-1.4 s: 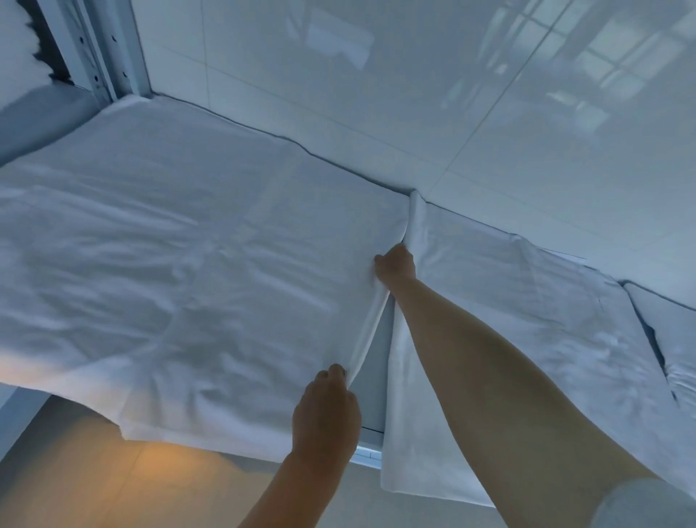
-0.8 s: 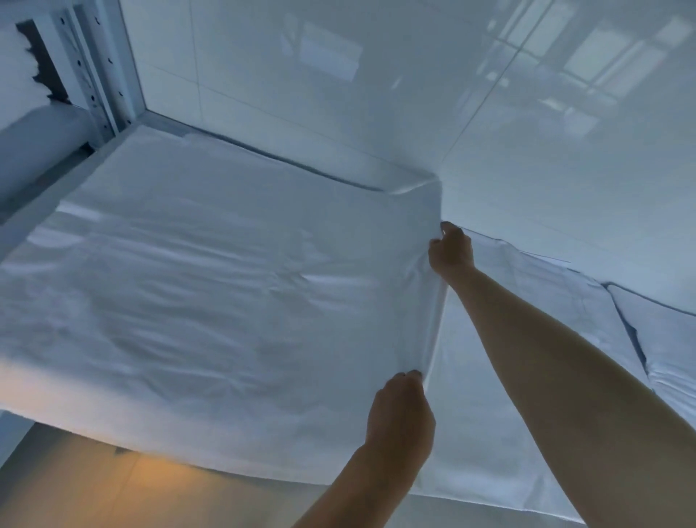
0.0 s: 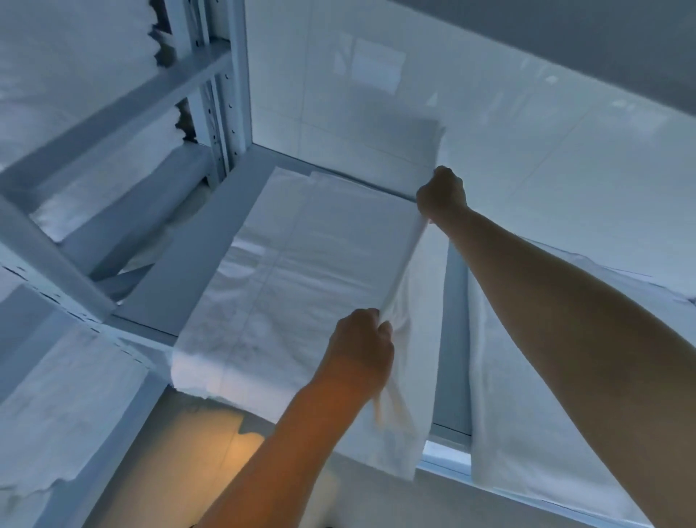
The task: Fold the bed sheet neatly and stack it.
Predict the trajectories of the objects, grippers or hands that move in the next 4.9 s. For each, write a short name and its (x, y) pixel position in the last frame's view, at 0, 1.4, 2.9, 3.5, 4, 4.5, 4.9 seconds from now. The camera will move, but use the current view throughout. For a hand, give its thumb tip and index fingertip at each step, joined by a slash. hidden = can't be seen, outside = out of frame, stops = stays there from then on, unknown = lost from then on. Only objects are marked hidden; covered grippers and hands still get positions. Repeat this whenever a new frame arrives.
white bed sheet: (321, 294) (317, 312) (323, 337) (323, 337) (318, 351) (356, 207) (318, 306)
left hand: (381, 318)/(384, 335) (266, 351)/(269, 320) (277, 399)/(297, 340) (272, 398)/(293, 348) (269, 335)/(287, 316) (252, 235)/(287, 205) (284, 367)/(284, 331)
right hand: (435, 195)/(431, 190) (358, 325)/(370, 298) (348, 422)/(363, 355) (347, 425)/(363, 364) (387, 381)/(378, 348) (438, 279)/(421, 239) (347, 375)/(355, 340)

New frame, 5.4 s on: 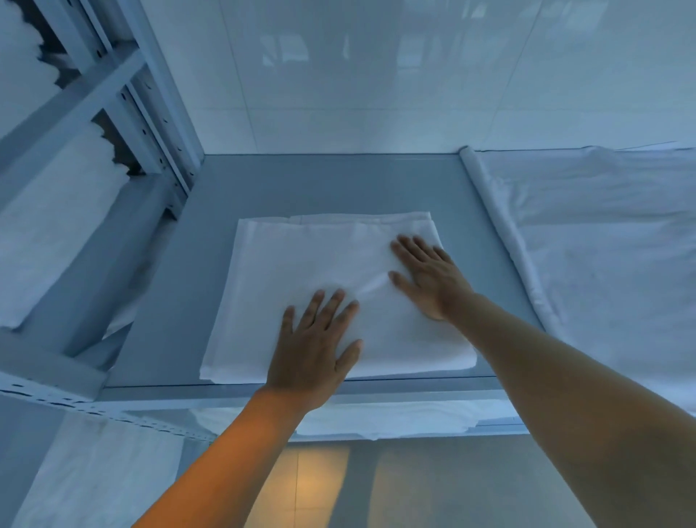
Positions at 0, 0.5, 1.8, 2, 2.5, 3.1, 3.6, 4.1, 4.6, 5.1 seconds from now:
white bed sheet: (335, 288) (329, 289) (259, 239) (243, 243) stops
white bed sheet: (609, 250) (609, 250) (609, 250) (609, 250) (609, 250) outside (618, 281) (543, 289) (528, 287) (471, 295)
left hand: (356, 339)/(353, 303) (297, 296)/(300, 275) (209, 293)/(210, 266) (243, 291)/(243, 264) (548, 299)/(539, 270) (591, 312)/(563, 283) (509, 317)/(489, 285) (420, 333)/(411, 299) (384, 341)/(365, 310) (378, 334)/(338, 313)
right hand: (392, 272)/(396, 241) (373, 336)/(376, 295) (253, 301)/(264, 259) (294, 294)/(299, 256) (591, 301)/(589, 269) (625, 318)/(622, 283) (544, 322)/(546, 287) (457, 341)/(466, 303) (409, 268)/(415, 251) (336, 222)/(348, 208)

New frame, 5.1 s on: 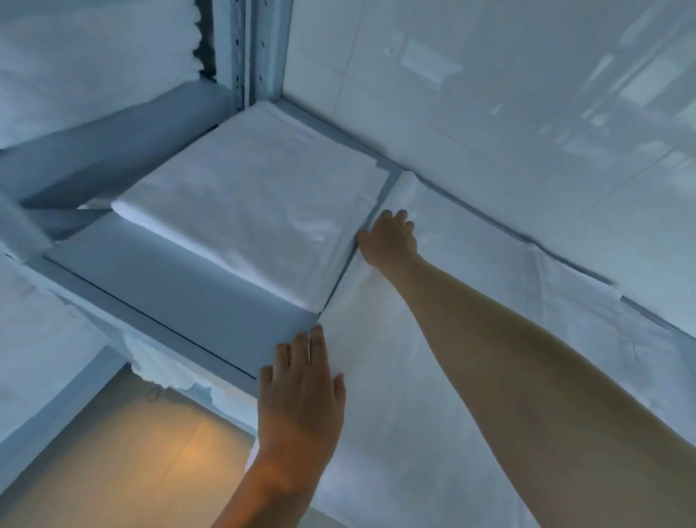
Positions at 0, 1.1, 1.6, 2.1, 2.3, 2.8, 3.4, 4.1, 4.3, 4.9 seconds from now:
white bed sheet: (457, 381) (459, 376) (593, 448) (676, 518) outside (657, 500) (670, 513) (658, 512) (665, 519) (613, 479)
left hand: (342, 366)/(314, 321) (344, 413)/(329, 406) (535, 475)/(520, 481) outside outside outside outside/(635, 493) (607, 431)/(584, 382) (598, 446)/(586, 400) (610, 473)/(605, 425)
right hand: (365, 230)/(384, 223) (389, 236)/(385, 229) (503, 254)/(506, 225) (607, 293)/(598, 276) (681, 304)/(675, 285) outside (663, 412)/(657, 379) (672, 509)/(661, 457) (627, 465)/(618, 419) (644, 356)/(639, 334)

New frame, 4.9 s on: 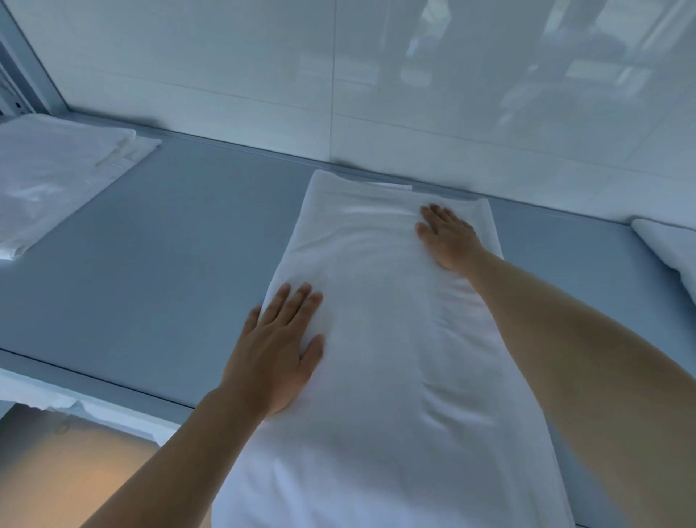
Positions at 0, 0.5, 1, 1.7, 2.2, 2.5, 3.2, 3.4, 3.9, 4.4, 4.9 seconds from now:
white bed sheet: (386, 354) (377, 361) (349, 380) (343, 387) (340, 391) (339, 387) (354, 232) (374, 5) (319, 348) (332, 337) (328, 327)
left hand: (318, 333)/(315, 288) (303, 339)/(300, 311) (300, 371)/(309, 314) (259, 485)/(275, 394) (261, 478)/(289, 375) (242, 489)/(277, 390) (216, 134)/(268, 57) (150, 53)/outside (251, 413)/(262, 359) (266, 350)/(281, 304) (301, 338)/(303, 304)
right hand: (419, 225)/(425, 209) (400, 289)/(404, 255) (376, 359)/(383, 310) (345, 504)/(366, 379) (367, 511)/(384, 402) (367, 509)/(382, 412) (498, 188)/(493, 89) (586, 93)/outside (349, 434)/(359, 369) (403, 312)/(414, 278) (403, 318)/(426, 287)

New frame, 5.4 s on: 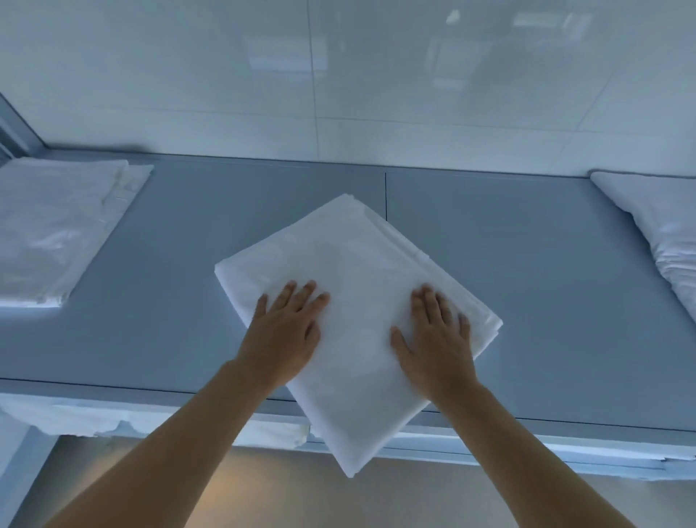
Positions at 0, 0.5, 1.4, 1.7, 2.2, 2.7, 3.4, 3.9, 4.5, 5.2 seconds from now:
white bed sheet: (57, 226) (57, 226) (57, 226) (57, 226) (57, 226) (57, 226) (57, 226) (186, 221) (210, 261) (216, 242)
white bed sheet: (357, 321) (338, 306) (150, 276) (154, 279) (149, 281) outside outside outside (17, 238) (152, 252)
left hand: (313, 321)/(321, 292) (330, 345)/(318, 309) (144, 289)/(161, 265) (134, 291)/(128, 262) (125, 280)/(106, 281) outside outside outside (66, 260)/(59, 224) (392, 314)/(393, 280)
right hand: (396, 327)/(418, 291) (371, 308)/(376, 269) (195, 298)/(236, 273) (229, 289)/(275, 269) (242, 289)/(276, 263) (107, 221)/(133, 185) (45, 233)/(78, 213) (84, 247)/(114, 226) (174, 270)/(212, 251) (483, 358)/(516, 340)

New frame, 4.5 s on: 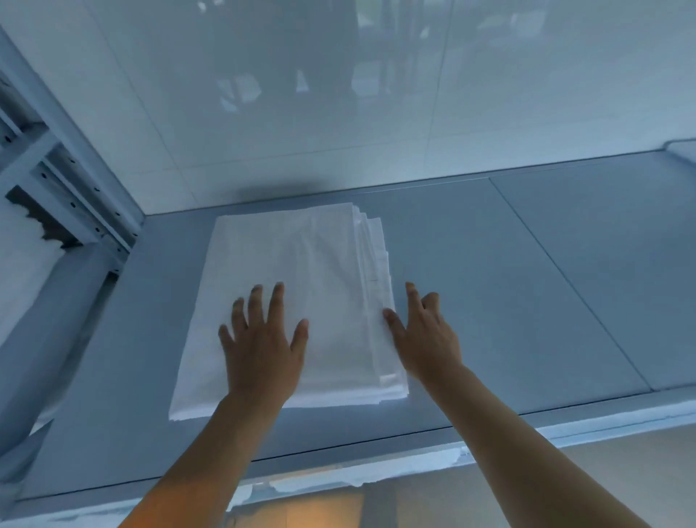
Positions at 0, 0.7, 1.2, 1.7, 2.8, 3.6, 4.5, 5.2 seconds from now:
white bed sheet: (381, 294) (403, 271) stops
white bed sheet: (291, 305) (564, 246) stops
white bed sheet: (685, 150) (685, 150) (685, 150) (685, 150) outside (617, 298) (597, 328) (564, 340)
left hand: (302, 320)/(276, 285) (656, 302)/(629, 271) outside/(687, 260) outside outside outside/(694, 312) (601, 265)/(561, 242) (628, 284)/(599, 256)
right hand: (391, 307)/(412, 282) outside outside outside outside outside (636, 344)/(628, 304) outside/(686, 264)

